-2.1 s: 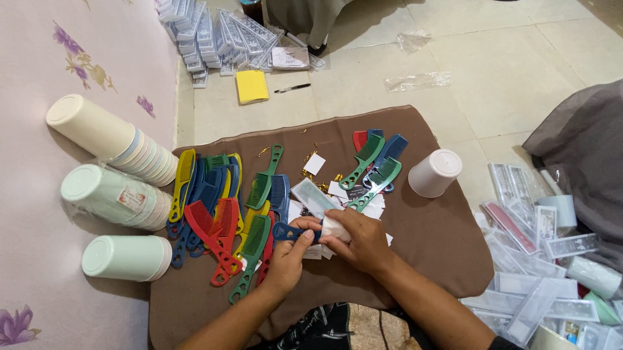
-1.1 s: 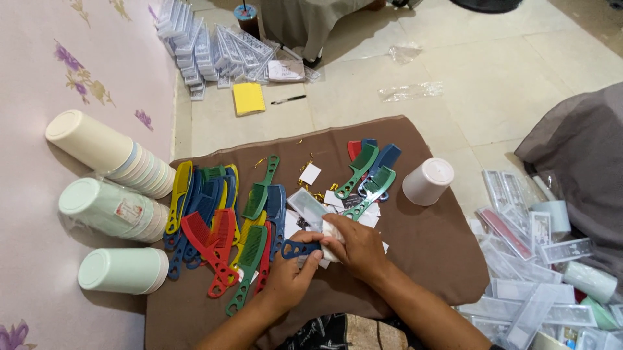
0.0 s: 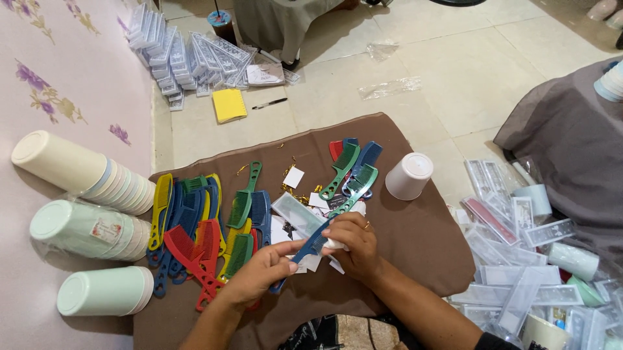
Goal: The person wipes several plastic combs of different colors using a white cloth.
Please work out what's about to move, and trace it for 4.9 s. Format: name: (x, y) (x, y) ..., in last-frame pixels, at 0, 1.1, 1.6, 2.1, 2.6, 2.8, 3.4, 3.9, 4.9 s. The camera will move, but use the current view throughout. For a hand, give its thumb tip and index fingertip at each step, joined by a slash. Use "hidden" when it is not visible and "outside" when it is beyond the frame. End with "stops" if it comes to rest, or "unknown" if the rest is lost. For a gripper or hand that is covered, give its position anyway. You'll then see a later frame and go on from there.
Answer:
blue plastic comb: (308, 248) (314, 246) (297, 225) (316, 242) (317, 243) (316, 242) (318, 242) (319, 244) (270, 218)
white cloth: (336, 242) (333, 235) (329, 238) (333, 240) (333, 240) (333, 239) (334, 239) (336, 241) (317, 259)
left hand: (299, 265)/(313, 243) (311, 273)/(318, 252) (297, 255)/(303, 228) (314, 270)/(321, 244) (316, 271)/(323, 244) (316, 272)/(323, 244) (318, 273)/(323, 245) (318, 275)/(324, 250) (286, 238)/(285, 228)
right hand: (323, 250)/(325, 234) (323, 234)/(329, 217) (331, 233)/(336, 218) (323, 235)/(329, 220) (323, 235)/(328, 220) (323, 236)/(329, 221) (323, 236)/(329, 222) (325, 236)/(330, 222) (302, 279)/(300, 245)

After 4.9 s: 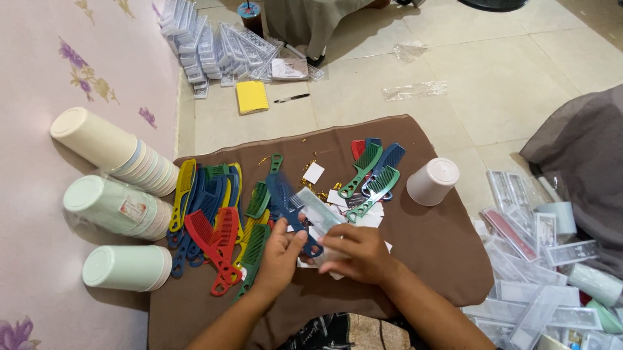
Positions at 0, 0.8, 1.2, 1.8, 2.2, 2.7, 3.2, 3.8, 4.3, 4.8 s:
blue plastic comb: (291, 211) (277, 208) (327, 180) (367, 171) stops
blue plastic comb: (281, 209) (281, 209) (281, 209) (275, 203) (278, 217) (302, 219) (308, 255) (322, 266) (329, 220) (331, 221)
white cloth: (336, 256) (324, 255) (327, 246) (336, 254) (332, 255) (322, 235) (328, 248) (336, 247) (359, 227) (353, 216)
left hand: (305, 232)/(304, 223) (292, 218)/(288, 210) (305, 230)/(307, 220) (285, 232)/(266, 201) (267, 221)/(267, 205) (291, 227)/(299, 217) (310, 243)/(318, 228) (326, 277)/(331, 267) (310, 245)/(317, 235) (313, 248)/(322, 237)
right hand: (320, 275)/(321, 240) (334, 243)/(315, 239) (337, 232)/(329, 226) (332, 227)/(333, 219) (335, 229)/(332, 226) (332, 250)/(342, 235) (312, 260)/(329, 234) (328, 243)/(349, 246) (379, 236)/(372, 223) (353, 203)/(364, 200)

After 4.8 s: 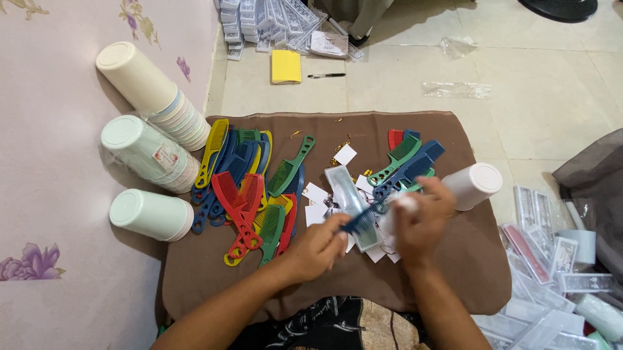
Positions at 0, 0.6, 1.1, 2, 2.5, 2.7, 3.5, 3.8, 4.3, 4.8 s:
blue plastic comb: (368, 213) (341, 192) (367, 171) stops
white cloth: (397, 213) (355, 246) (388, 217) (388, 217) (388, 217) (388, 217) (388, 217) (388, 217) (388, 217) (393, 219)
left hand: (342, 237)/(353, 227) (342, 226)/(343, 196) (336, 228)/(341, 195) (368, 289)/(389, 257) (374, 298)/(391, 261) (375, 298)/(391, 262) (355, 236)/(355, 220) (354, 233)/(355, 231) (345, 225)/(348, 201) (301, 190)/(302, 184)
right hand: (396, 199)/(406, 198) (349, 236)/(347, 232) (436, 253)/(383, 203) (422, 213)/(352, 181) (409, 220)/(345, 194) (415, 220)/(351, 189) (382, 314)/(326, 290) (366, 321)/(320, 296) (362, 256)/(349, 252) (406, 216)/(388, 203)

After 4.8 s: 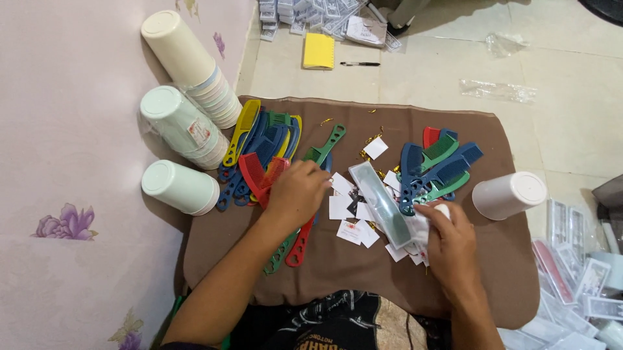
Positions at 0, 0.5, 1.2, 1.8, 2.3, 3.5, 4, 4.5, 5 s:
green plastic comb: (286, 244) (286, 244) (286, 244) (286, 244) (286, 244) (276, 230) (293, 231) (363, 238) (368, 236)
white cloth: (425, 225) (397, 236) (432, 235) (463, 237) (452, 229) (428, 205) (440, 204) (393, 227) (360, 216)
clear rectangular plastic box: (382, 204) (367, 203) (427, 181) (481, 181) (459, 171) (454, 166) stops
left hand: (327, 183)/(328, 177) (343, 195)/(340, 164) (336, 180)/(339, 162) (345, 188)/(348, 175) (345, 189)/(350, 177) (309, 183)/(299, 171) (315, 202)/(311, 173) (345, 185)/(349, 171) (338, 181)/(359, 175)
right hand: (435, 222)/(417, 206) (378, 236)/(389, 199) (436, 219)/(445, 190) (471, 215)/(488, 189) (454, 204)/(470, 174) (411, 192)/(412, 186) (416, 189)/(416, 184) (376, 230)/(373, 205) (337, 217)/(341, 192)

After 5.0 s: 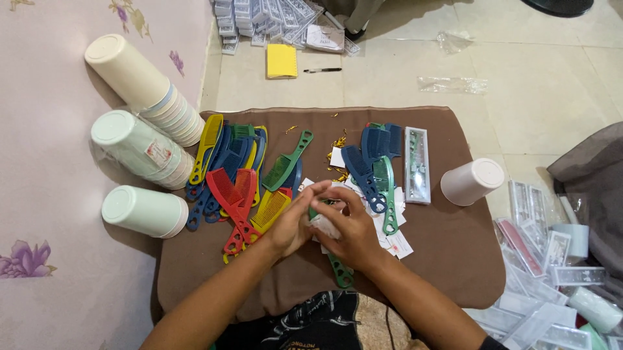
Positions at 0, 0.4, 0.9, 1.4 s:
green plastic comb: (329, 243) (338, 251) (348, 227) (343, 252)
white cloth: (326, 224) (337, 230) (360, 223) (353, 248)
left hand: (309, 190)/(329, 181) (304, 212)/(330, 186) (348, 242)/(359, 219) (337, 275)/(356, 285)
right hand: (311, 225)/(312, 200) (322, 227)/(322, 206) (365, 221)/(365, 195) (340, 217)/(340, 216)

